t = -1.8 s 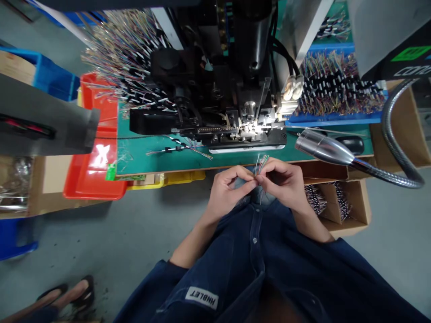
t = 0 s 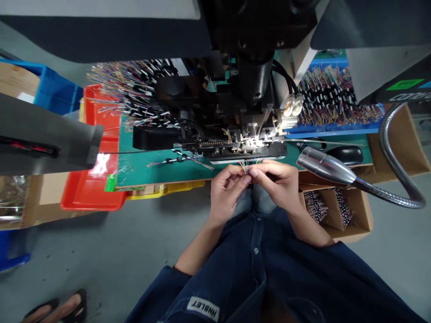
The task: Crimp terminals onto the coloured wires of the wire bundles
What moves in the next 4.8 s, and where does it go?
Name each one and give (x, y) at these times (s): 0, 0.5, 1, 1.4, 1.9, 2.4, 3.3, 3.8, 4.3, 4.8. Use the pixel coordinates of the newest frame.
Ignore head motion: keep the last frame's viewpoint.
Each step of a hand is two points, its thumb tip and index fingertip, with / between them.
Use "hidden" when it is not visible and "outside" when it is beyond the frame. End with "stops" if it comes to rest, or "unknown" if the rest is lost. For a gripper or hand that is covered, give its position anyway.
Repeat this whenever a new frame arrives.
black-sleeved bundle of coloured wires: (250, 179) (245, 172) (243, 168) stops
left hand: (250, 176)/(245, 180) (243, 167)/(242, 170) (243, 161)/(241, 166) stops
right hand: (248, 171)/(243, 175) (249, 154)/(242, 166) (248, 147)/(244, 163) (243, 154)/(238, 161) (248, 150)/(243, 162) (247, 149)/(242, 161) (247, 151)/(244, 164) (247, 149)/(242, 162) stops

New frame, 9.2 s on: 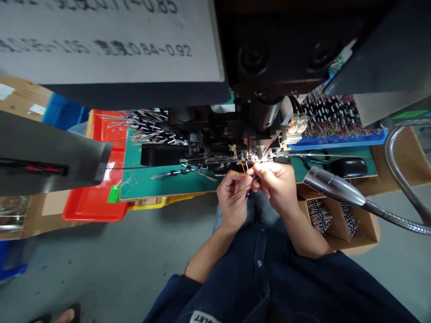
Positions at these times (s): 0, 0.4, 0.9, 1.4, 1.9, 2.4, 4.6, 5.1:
left hand: (248, 176)/(247, 182) (250, 177)/(248, 183) (249, 176)/(245, 182) (252, 178)/(249, 183) (251, 177)/(248, 183) (250, 177)/(247, 183) (200, 191)/(201, 186) (189, 181)/(193, 169)

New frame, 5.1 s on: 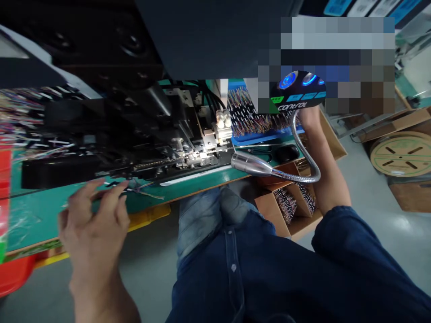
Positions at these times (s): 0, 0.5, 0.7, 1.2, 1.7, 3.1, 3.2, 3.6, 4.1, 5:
black-sleeved bundle of coloured wires: (100, 195) (109, 205) (113, 209) (193, 208) (200, 207) (201, 210) (201, 211) (203, 212) (211, 208) (210, 206)
left hand: (128, 199)/(132, 184) (131, 196)/(137, 191) (117, 205)/(118, 202) (201, 211)/(194, 208) (183, 196)/(192, 198) (159, 196)/(176, 179) (179, 197)/(193, 191) (198, 199)/(196, 200) (206, 201)/(198, 192) (216, 203)/(209, 203)
right hand: (299, 86)/(288, 100) (278, 184)/(266, 188) (240, 206)/(232, 210) (195, 225)/(204, 230) (206, 225)/(204, 235) (211, 224)/(208, 238) (211, 226)/(208, 240) (211, 224)/(210, 233) (216, 213)/(219, 220) (207, 198)/(212, 203)

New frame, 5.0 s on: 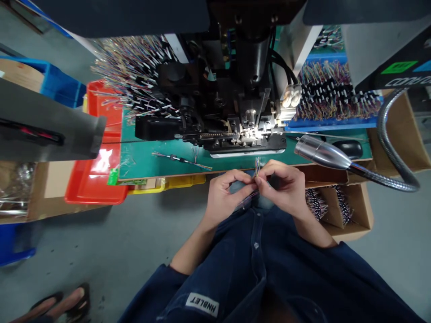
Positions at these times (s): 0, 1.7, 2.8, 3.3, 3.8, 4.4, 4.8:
black-sleeved bundle of coloured wires: (257, 187) (245, 185) (241, 184) (248, 184) (254, 182) (253, 186) (255, 181)
left hand: (259, 185)/(252, 184) (247, 170)/(238, 180) (254, 182)/(244, 184) (245, 171)/(242, 173) (259, 182)/(250, 182) (259, 185)/(250, 185) (261, 180)/(252, 179)
right hand: (254, 179)/(258, 185) (267, 212)/(254, 188) (242, 197)/(247, 195) (250, 202)/(250, 205) (254, 171)/(252, 174) (251, 170)/(251, 174) (253, 165)/(249, 167)

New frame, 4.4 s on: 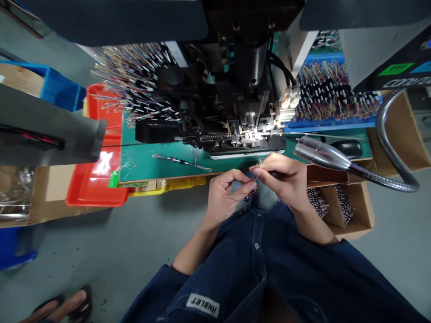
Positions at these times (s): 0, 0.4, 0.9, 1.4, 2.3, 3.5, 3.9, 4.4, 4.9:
black-sleeved bundle of coloured wires: (253, 187) (255, 182) (248, 169) (243, 165) stops
left hand: (259, 186)/(250, 186) (261, 181)/(252, 180) (248, 165)/(244, 167) (245, 157)/(239, 163) (245, 159)/(240, 164) (244, 158)/(241, 163) (245, 158)/(241, 164) (242, 156)/(239, 162) (245, 159)/(242, 165)
right hand: (251, 171)/(250, 176) (252, 167)/(249, 169) (248, 154)/(241, 160) (246, 143)/(242, 157) (243, 145)/(239, 157) (241, 146)/(238, 154) (247, 144)/(243, 159) (246, 142)/(242, 157) (244, 145)/(238, 155)

